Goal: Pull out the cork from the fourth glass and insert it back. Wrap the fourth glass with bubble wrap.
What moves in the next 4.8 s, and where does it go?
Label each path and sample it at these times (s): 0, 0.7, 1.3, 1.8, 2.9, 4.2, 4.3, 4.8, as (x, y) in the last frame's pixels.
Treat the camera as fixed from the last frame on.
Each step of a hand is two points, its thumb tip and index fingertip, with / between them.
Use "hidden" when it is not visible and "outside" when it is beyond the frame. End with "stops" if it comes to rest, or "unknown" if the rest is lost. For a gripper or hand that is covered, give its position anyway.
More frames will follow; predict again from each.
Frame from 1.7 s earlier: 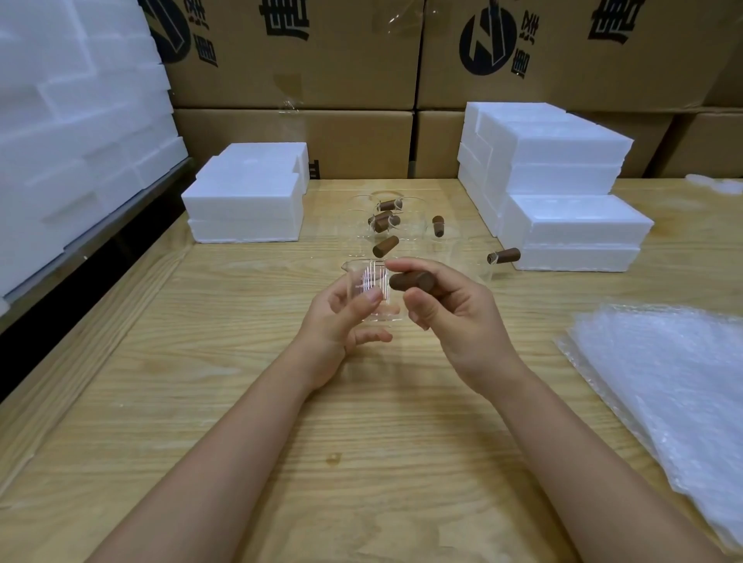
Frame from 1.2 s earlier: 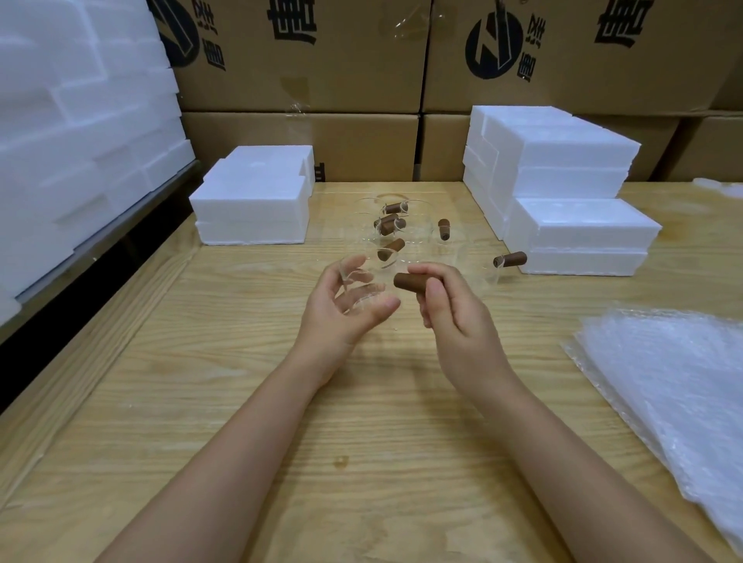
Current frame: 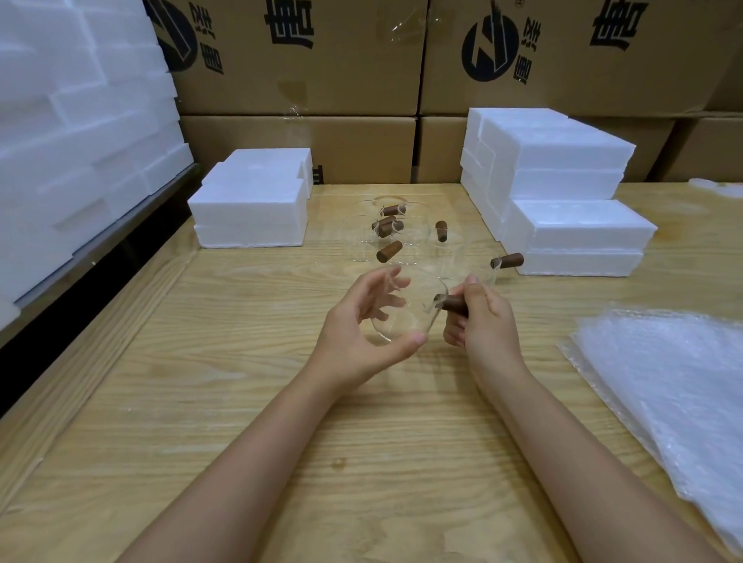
glass cup with wooden handle: (411, 305) (401, 308) (412, 325) (407, 325) (397, 312) (397, 312) (397, 312) (407, 306)
bubble wrap sheet: (676, 400) (676, 400) (676, 400) (676, 400) (483, 276) (341, 319) (310, 307) (330, 311)
left hand: (423, 339)/(399, 272) (418, 344)/(391, 277) (427, 359)/(403, 298) (418, 358)/(396, 303) (378, 291)/(376, 284) (281, 238)/(273, 233) (246, 221)/(246, 219) (276, 229)/(267, 234)
right hand: (469, 273)/(449, 300) (470, 276)/(444, 293) (472, 282)/(458, 318) (525, 261)/(515, 266) (492, 272)/(490, 269) (457, 298)/(442, 282) (440, 310)/(429, 281) (440, 308)/(437, 302)

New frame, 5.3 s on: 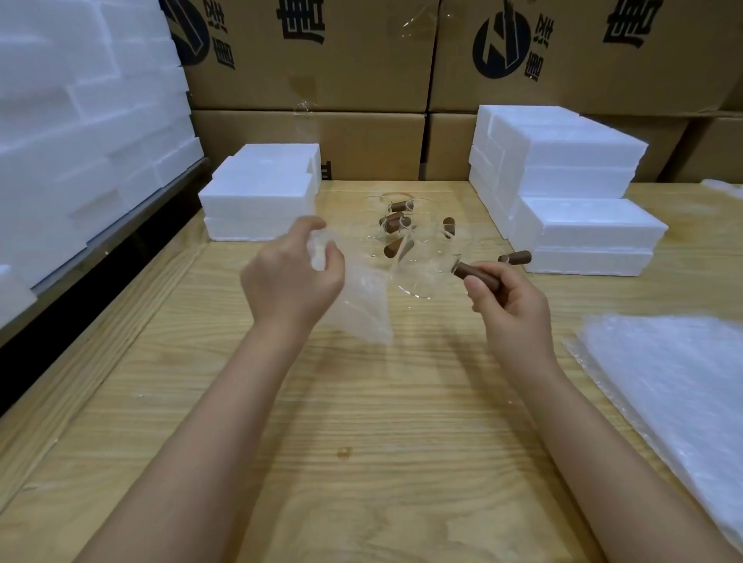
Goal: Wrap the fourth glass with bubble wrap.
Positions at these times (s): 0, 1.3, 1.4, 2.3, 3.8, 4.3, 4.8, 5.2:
glass cup with wooden handle: (425, 262) (398, 273) (397, 277) (411, 300) (405, 281) (412, 286) (406, 288) (404, 305)
bubble wrap sheet: (351, 296) (390, 335) (388, 333) (399, 304) (429, 278) (429, 278) (434, 285) (425, 295)
left hand: (324, 238)/(318, 218) (377, 274)/(373, 289) (379, 274)/(373, 290) (373, 270)/(384, 275) (426, 301)/(405, 274) (429, 282)/(433, 271) (387, 251)/(387, 258) (398, 279)/(390, 261)
right hand: (468, 277)/(468, 264) (436, 298)/(417, 294) (440, 297)/(423, 292) (447, 293)/(450, 290) (434, 284)/(442, 279) (419, 327)/(412, 304) (430, 337)/(427, 303) (399, 317)/(399, 312)

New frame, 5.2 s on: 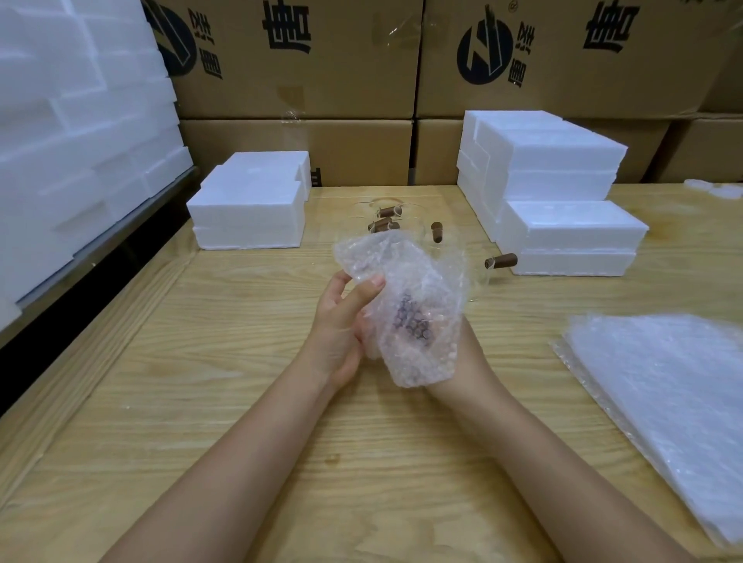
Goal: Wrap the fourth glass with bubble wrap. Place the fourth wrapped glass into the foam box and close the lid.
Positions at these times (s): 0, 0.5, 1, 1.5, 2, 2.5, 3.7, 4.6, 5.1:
glass cup with wooden handle: (389, 311) (372, 298) (392, 298) (398, 312) (392, 326) (405, 337) (418, 342) (422, 333) (421, 344)
bubble wrap sheet: (406, 302) (425, 258) (443, 250) (440, 260) (426, 286) (413, 337) (419, 343) (427, 331) (430, 340)
left hand: (383, 285)/(377, 267) (371, 289)/(376, 268) (395, 305)/(392, 272) (399, 290)/(387, 265) (383, 293)/(381, 292) (404, 330)/(414, 298) (406, 342)/(434, 308) (451, 367)/(418, 304) (482, 223)/(472, 220)
right hand: (384, 323)/(384, 318) (535, 245)/(502, 255) (476, 260)/(475, 264) (430, 298)/(434, 306) (452, 266)/(436, 295) (394, 337)/(405, 338) (411, 325)/(410, 299) (464, 270)/(457, 303) (639, 213)/(676, 241)

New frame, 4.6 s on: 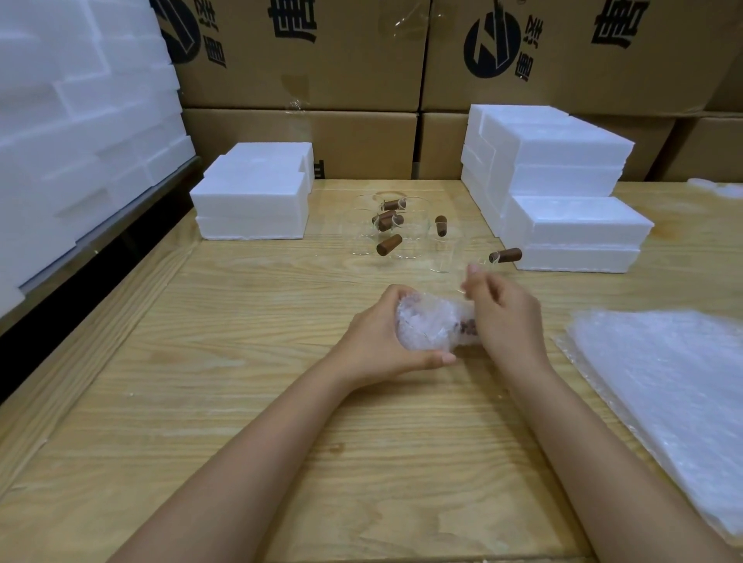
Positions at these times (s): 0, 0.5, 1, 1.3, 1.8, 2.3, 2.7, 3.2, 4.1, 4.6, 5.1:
glass cup with wooden handle: (427, 324) (426, 335) (426, 335) (426, 335) (426, 335) (426, 335) (426, 335) (426, 335) (423, 329) (496, 310) (502, 309)
bubble wrap sheet: (432, 323) (435, 331) (435, 331) (435, 331) (435, 331) (435, 331) (435, 331) (435, 331) (421, 329) (495, 310) (504, 309)
white foam box half: (578, 221) (578, 221) (573, 213) (572, 222) (597, 239) (578, 146) (311, 202) (298, 235) (312, 338) (392, 351) (396, 355)
white foam box half: (575, 257) (575, 257) (571, 252) (570, 264) (606, 282) (583, 212) (306, 258) (304, 288) (304, 270) stops
left hand: (456, 358)/(423, 296) (489, 215)/(478, 212) (471, 214)/(471, 218) (489, 212)/(482, 220) unknown
right hand: (470, 262)/(462, 296) (645, 209)/(681, 238) (620, 212)/(622, 231) (621, 224)/(621, 239) (655, 238)/(644, 249) (688, 157)/(662, 169) (359, 216)/(368, 246) (357, 246)/(377, 280) (407, 331)/(420, 294) (488, 310)/(484, 274) (550, 294)/(533, 257)

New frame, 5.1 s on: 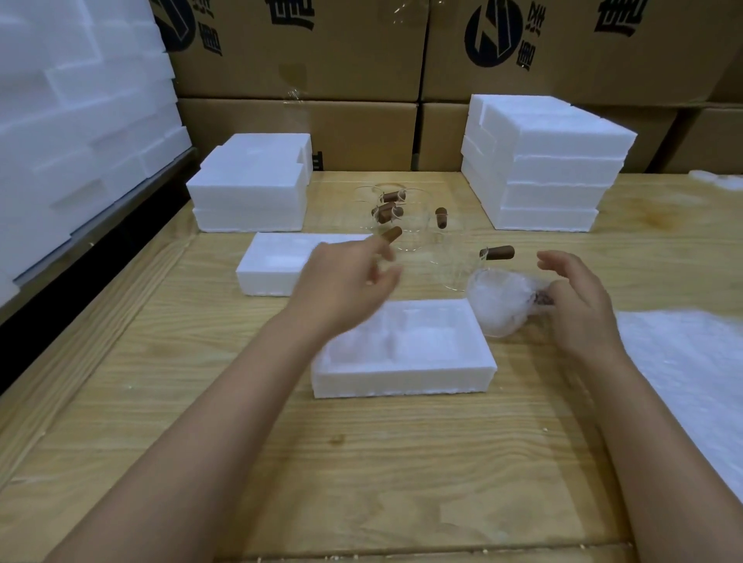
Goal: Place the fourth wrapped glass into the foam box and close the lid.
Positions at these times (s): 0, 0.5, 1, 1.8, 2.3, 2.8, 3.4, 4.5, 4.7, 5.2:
glass cup with wooden handle: (503, 302) (494, 269) (383, 260) (399, 250) (391, 273) (390, 270) (366, 306) stops
bubble wrap sheet: (505, 302) (499, 268) (384, 258) (400, 248) (393, 272) (394, 268) (370, 304) (365, 305) (367, 300) (374, 303)
white foam box half: (296, 262) (296, 262) (296, 262) (296, 262) (296, 262) (296, 262) (296, 262) (296, 262) (296, 262) (301, 230)
left hand: (400, 258)/(390, 252) (481, 265)/(475, 251) (350, 232)/(366, 232) (374, 250)/(372, 215) (375, 312)/(378, 242) (371, 284)/(368, 232) (362, 331)/(369, 269) (356, 312)/(361, 281) (331, 283)/(332, 249) (268, 270)/(261, 255)
right hand: (551, 287)/(534, 249) (541, 277)/(525, 244) (430, 254)/(417, 252) (447, 259)/(440, 258) (438, 287)/(434, 262) (442, 271)/(435, 252) (413, 297)/(409, 286) (406, 306)/(396, 280) (421, 298)/(407, 276) (468, 269)/(452, 269)

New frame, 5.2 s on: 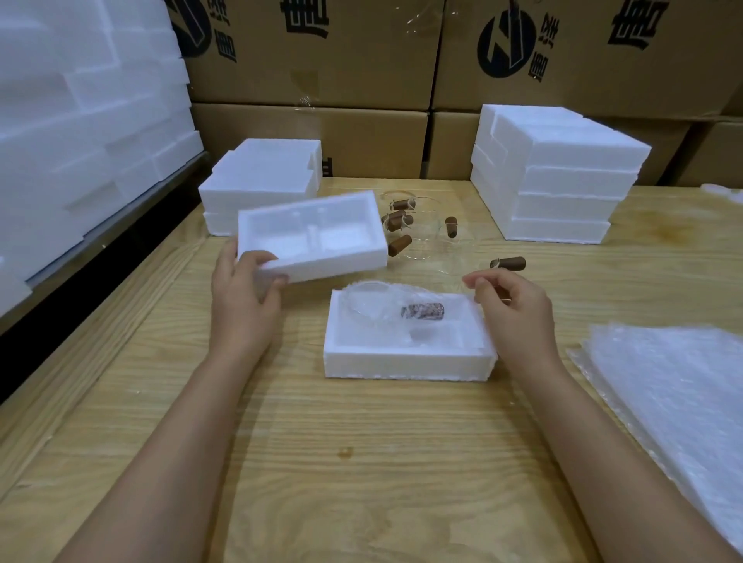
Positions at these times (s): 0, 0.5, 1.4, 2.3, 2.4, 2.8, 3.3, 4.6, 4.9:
white foam box half: (409, 338) (409, 338) (409, 338) (409, 338) (409, 338) (409, 364) (401, 362) stops
white foam box half: (312, 237) (405, 219) (428, 274) (416, 303) (416, 305) (418, 305) (412, 300) stops
left hand: (278, 276)/(271, 261) (331, 268)/(337, 245) (339, 247)/(332, 266) (329, 320)/(346, 258) (331, 326)/(345, 260) (340, 331)/(345, 262) (339, 339)/(345, 259) (339, 353)/(342, 264) (336, 365)/(343, 263)
right hand: (479, 280)/(464, 279) (547, 229)/(458, 238) (488, 266)/(470, 244) (468, 350)/(456, 266) (469, 348)/(459, 265) (463, 349)/(466, 251) (474, 349)/(457, 268) (459, 379)/(454, 268) (457, 369)/(450, 277)

